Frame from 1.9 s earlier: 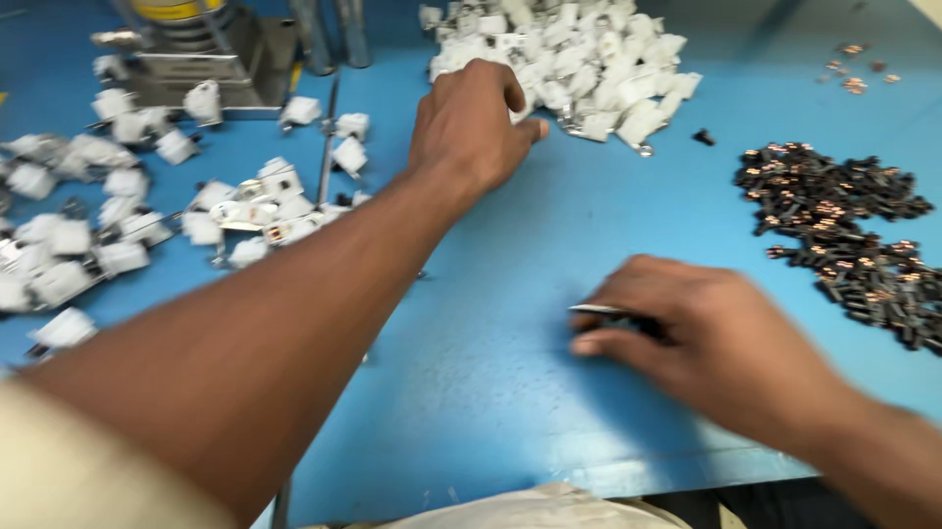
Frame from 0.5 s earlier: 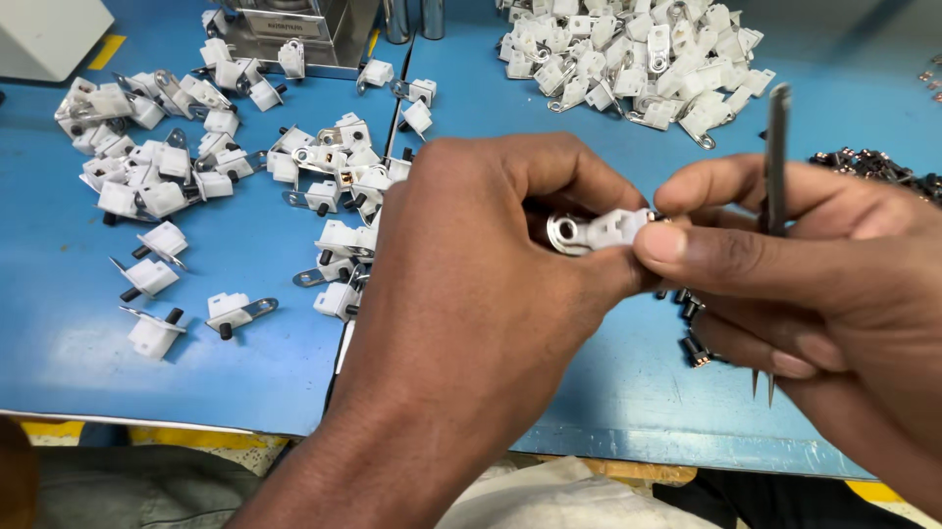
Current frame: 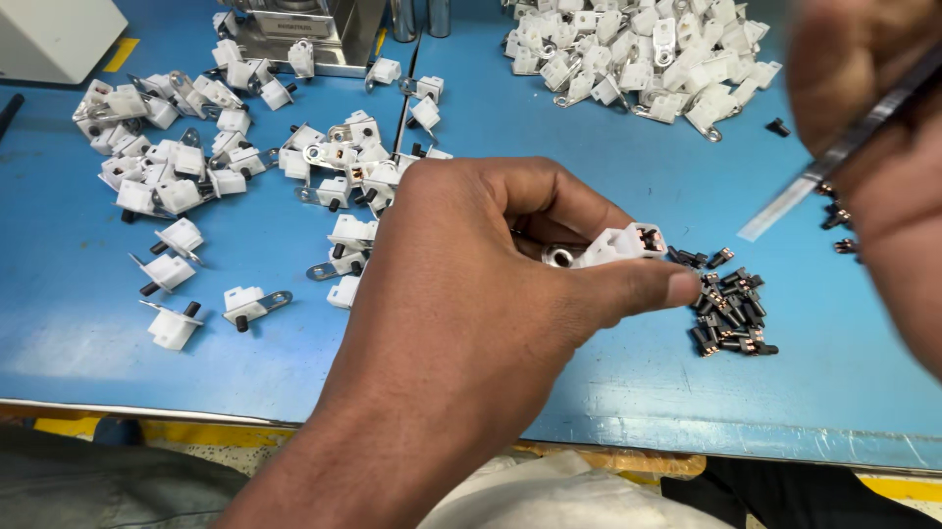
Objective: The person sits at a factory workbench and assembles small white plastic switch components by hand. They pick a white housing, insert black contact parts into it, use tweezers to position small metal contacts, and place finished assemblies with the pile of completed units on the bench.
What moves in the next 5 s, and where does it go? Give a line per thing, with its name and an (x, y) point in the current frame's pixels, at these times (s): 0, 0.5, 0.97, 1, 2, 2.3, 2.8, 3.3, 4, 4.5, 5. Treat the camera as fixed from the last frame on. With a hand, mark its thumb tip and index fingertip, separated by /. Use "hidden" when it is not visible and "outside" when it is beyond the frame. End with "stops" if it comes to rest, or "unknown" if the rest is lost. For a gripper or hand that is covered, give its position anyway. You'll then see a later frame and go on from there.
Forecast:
metal tweezers: (846, 143) (742, 112) (751, 119) (751, 124) (850, 243) (797, 232) (690, 241) (743, 174) (753, 252) (756, 279) (852, 377)
white switch housing: (618, 247) (586, 252) (453, 228) stops
white switch housing: hidden hidden (714, 125) (711, 132) (622, 296) (596, 259) (569, 299) (618, 281) (447, 219) (454, 198) (454, 198)
white switch housing: hidden hidden hidden hidden (722, 106) (722, 106) (722, 106) (722, 106) (722, 106) (622, 278) (604, 333)
black plunger with copper contacts: hidden hidden hidden hidden (722, 242) (626, 251) (626, 261) (626, 273) hidden hidden hidden
left hand: (660, 299)/(616, 285) (627, 283)/(597, 266) (523, 224)/(491, 189) (549, 214)/(519, 182) (672, 328)/(644, 319) (642, 291)/(610, 281) (641, 307)/(622, 294) (665, 324)/(649, 314) (485, 234)/(450, 226) (668, 292)/(642, 277) (652, 358)/(638, 347)
right hand: (869, 43)/(808, 101) (796, 52)/(732, 71) (709, 155)/(748, 164) (711, 160)/(749, 170) (731, 260)/(704, 258) (690, 254)/(665, 247) (644, 279)/(662, 285) (831, 50)/(718, 54) (752, 119)/(770, 103) (727, 280)/(717, 292) (759, 385)/(788, 367)

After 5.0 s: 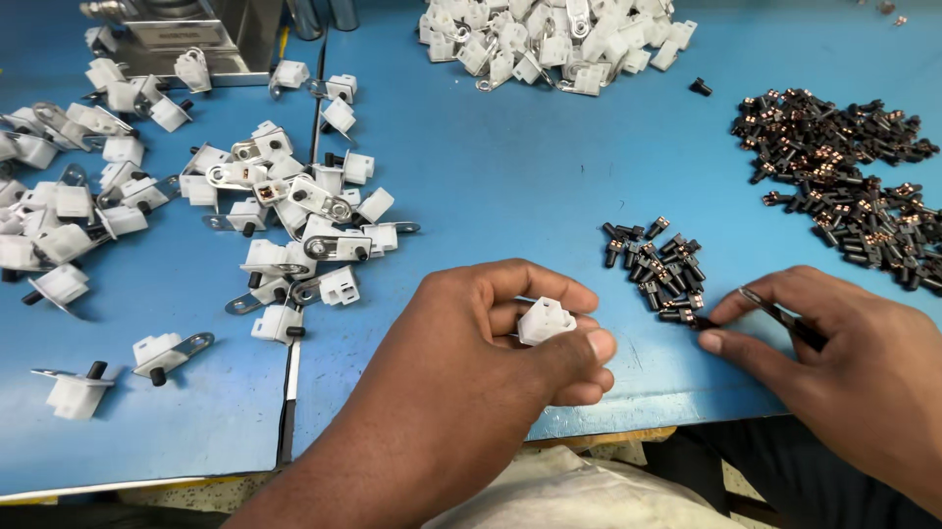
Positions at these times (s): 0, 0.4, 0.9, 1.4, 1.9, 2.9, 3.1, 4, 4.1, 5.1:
metal tweezers: (792, 323) (788, 321) (750, 186) (728, 157) (704, 81) (579, 54) (541, 131) (652, 164) (672, 291) (649, 254)
white switch housing: (546, 322) (561, 323) (555, 180) (546, 189) (558, 238) (515, 147) (492, 150) (205, 251) stops
white switch housing: hidden hidden hidden hidden hidden hidden hidden (551, 208) (539, 313) (545, 336)
black plunger with copper contacts: (698, 322) (679, 298) (641, 252) (568, 161) (551, 228) hidden hidden hidden (207, 268) (207, 268)
left hand: (593, 342)/(583, 330) (629, 327)/(590, 323) (607, 188)/(565, 187) (581, 187)/(559, 180) (619, 261)/(573, 250) (583, 170)/(546, 160) (552, 165)/(541, 145) (444, 246)/(406, 219) (552, 310)/(540, 319) (596, 345)/(594, 323)
right hand: (710, 343)/(735, 321) (689, 317)/(698, 303) (627, 116)/(617, 135) (612, 150)/(617, 169) outside outside/(554, 53) outside/(549, 56) (590, 223)/(602, 206) (605, 299)/(610, 278) (615, 311)/(639, 291)

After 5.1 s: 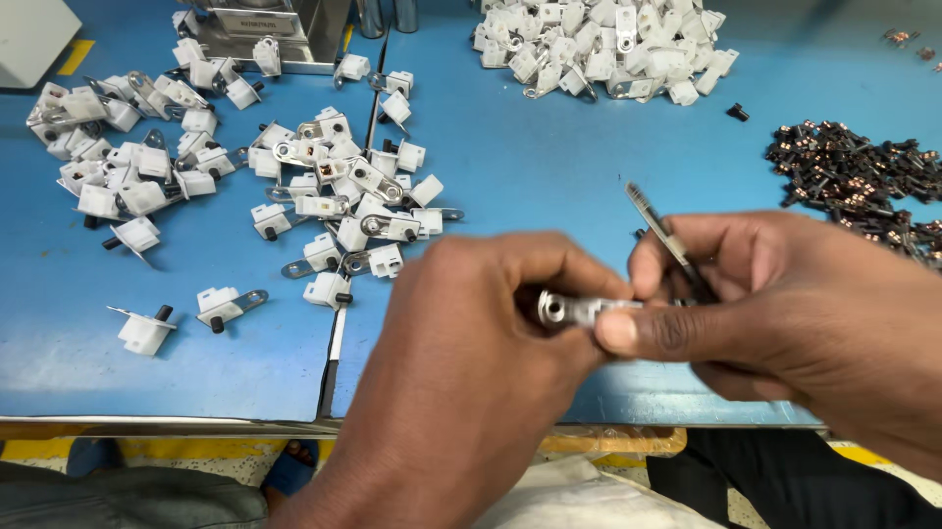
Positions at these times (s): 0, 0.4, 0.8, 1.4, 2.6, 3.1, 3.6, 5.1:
metal tweezers: (680, 262) (768, 168) (771, 147) (694, 141) (721, 239) (681, 233) (779, 221) (593, 170)
white switch housing: (592, 310) (612, 280) (612, 257) (518, 154) (326, 180) (326, 180) (326, 180) hidden
white switch housing: hidden hidden hidden hidden (524, 282) (514, 313) (594, 281) (580, 208)
black plunger with copper contacts: hidden (644, 278) (602, 236) (546, 181) hidden hidden hidden hidden
left hand: (631, 332)/(629, 313) (645, 320)/(614, 288) (638, 286)/(627, 255) (553, 189)/(539, 184) (577, 311)/(560, 308) (568, 342)/(543, 337) (641, 324)/(592, 316) (606, 247)/(563, 242)
right hand: (644, 311)/(666, 297) (848, 98)/(836, 85) (723, 91)/(663, 113) (668, 60)/(660, 62) (646, 282)/(671, 285) (646, 272)/(693, 274) (663, 214)/(660, 226) outside/(569, 35)

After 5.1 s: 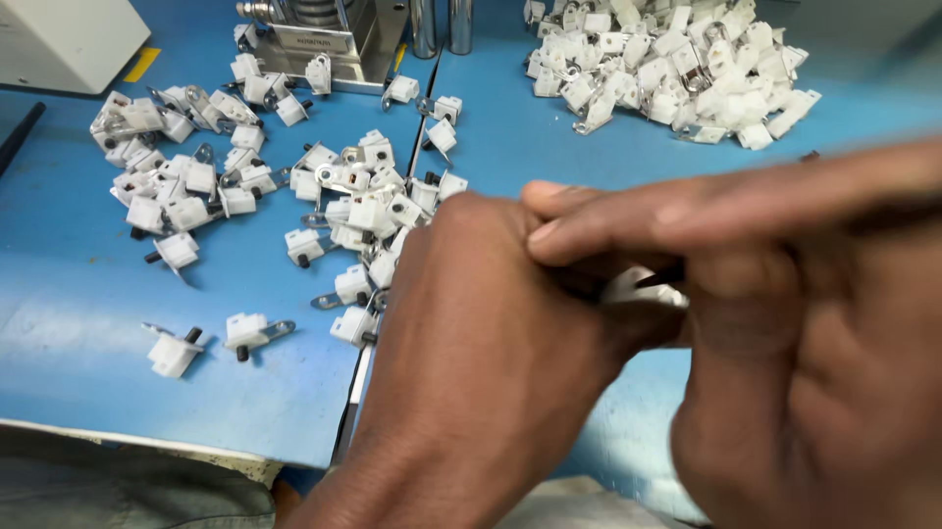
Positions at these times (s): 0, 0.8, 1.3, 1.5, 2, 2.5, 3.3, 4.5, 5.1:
metal tweezers: (670, 273) (713, 249) (731, 280) (827, 255) (869, 255) (771, 289) (723, 340) (693, 93) (741, 245)
white switch housing: (640, 288) (362, 215) stops
white switch housing: hidden (604, 266) (623, 332) (641, 349) (644, 361) (635, 395) (624, 384) hidden (306, 210)
white switch housing: hidden hidden hidden hidden hidden hidden hidden (623, 116) (605, 287)
black plunger with copper contacts: hidden hidden hidden hidden (707, 299) (687, 363) (654, 370) hidden hidden
left hand: (663, 325)/(611, 307) (626, 293)/(588, 280) (669, 358)/(636, 334) (679, 368)/(646, 338) (687, 369)/(663, 345) (654, 399)/(664, 362) (638, 424)/(635, 372) (466, 213)/(453, 226) (622, 265)/(596, 259)
right hand: (725, 86)/(653, 112) (665, 251)/(678, 275) (687, 323)/(713, 305) (684, 280)/(703, 264) (708, 314)/(748, 292) (689, 410)/(732, 360) (699, 357)/(699, 322) (658, 113)/(658, 92) (683, 254)/(684, 268)

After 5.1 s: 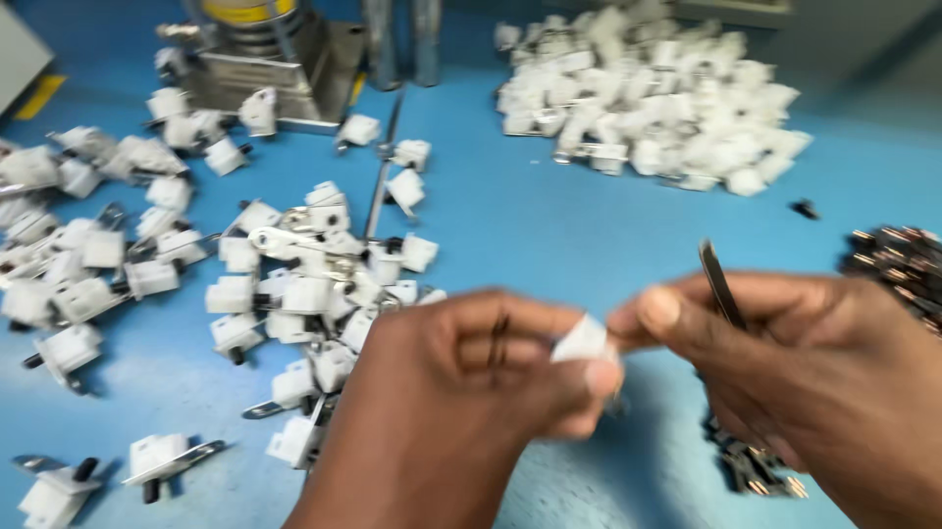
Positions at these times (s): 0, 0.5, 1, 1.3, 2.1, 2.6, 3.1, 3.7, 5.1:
metal tweezers: (729, 306) (854, 325) (774, 379) (835, 392) (815, 456) (864, 405) (846, 294) (809, 267) (758, 353)
white switch housing: (584, 344) (635, 385) (615, 420) (614, 413) (666, 466) (667, 460) (661, 354) (683, 334) (251, 308)
black plunger with copper contacts: hidden (723, 301) (646, 377) (656, 421) (684, 500) (690, 474) (677, 348) hidden hidden
left hand: (607, 362)/(577, 335) (668, 486)/(631, 447) (660, 506)/(647, 483) (635, 508)/(626, 473) outside/(673, 494) outside/(676, 471) (701, 401)/(657, 363) (712, 380)/(685, 348) (658, 512)/(633, 461)
right hand: (668, 315)/(668, 324) (730, 332)/(737, 337) (682, 416)/(724, 407) (697, 404)/(724, 414) (778, 320)/(740, 315) outside/(803, 294) outside/(715, 184) outside/(755, 203) (691, 392)/(715, 388)

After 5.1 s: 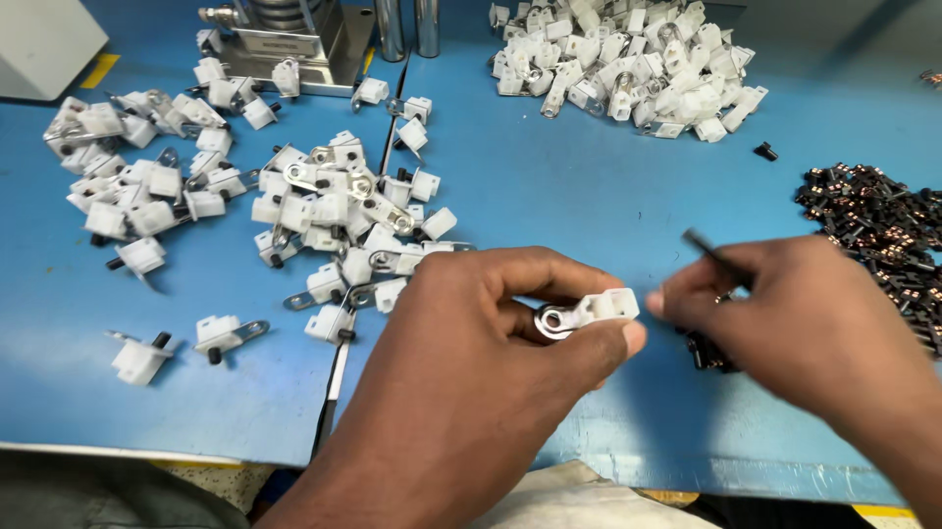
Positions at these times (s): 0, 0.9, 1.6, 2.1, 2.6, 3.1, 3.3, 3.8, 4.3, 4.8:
metal tweezers: (724, 264) (821, 247) (771, 127) (714, 113) (674, 101) (596, 66) (588, 62) (773, 294) (751, 223) (838, 237)
white switch housing: (595, 310) (595, 321) (614, 232) (601, 200) (567, 236) (342, 173) (274, 155) stops
white switch housing: hidden hidden hidden hidden hidden hidden hidden (576, 328) (612, 321) (631, 293)
black plunger with copper contacts: hidden (627, 312) (647, 228) (635, 202) hidden hidden hidden hidden hidden hidden
left hand: (624, 335)/(609, 322) (623, 358)/(612, 330) (648, 264)/(632, 258) (638, 223)/(625, 218) (585, 239)/(580, 232) (374, 152)/(339, 81) (481, 146)/(466, 113) (614, 306)/(602, 304) (642, 358)/(621, 331) (675, 333)/(641, 296)
right hand: (668, 302)/(691, 303) (780, 165)/(733, 155) outside/(694, 72) outside/(661, 74) (694, 81)/(654, 85) (555, 109)/(590, 115) (558, 106)/(591, 114) (690, 300)/(702, 288) (689, 268)/(728, 267) (673, 233)/(664, 229)

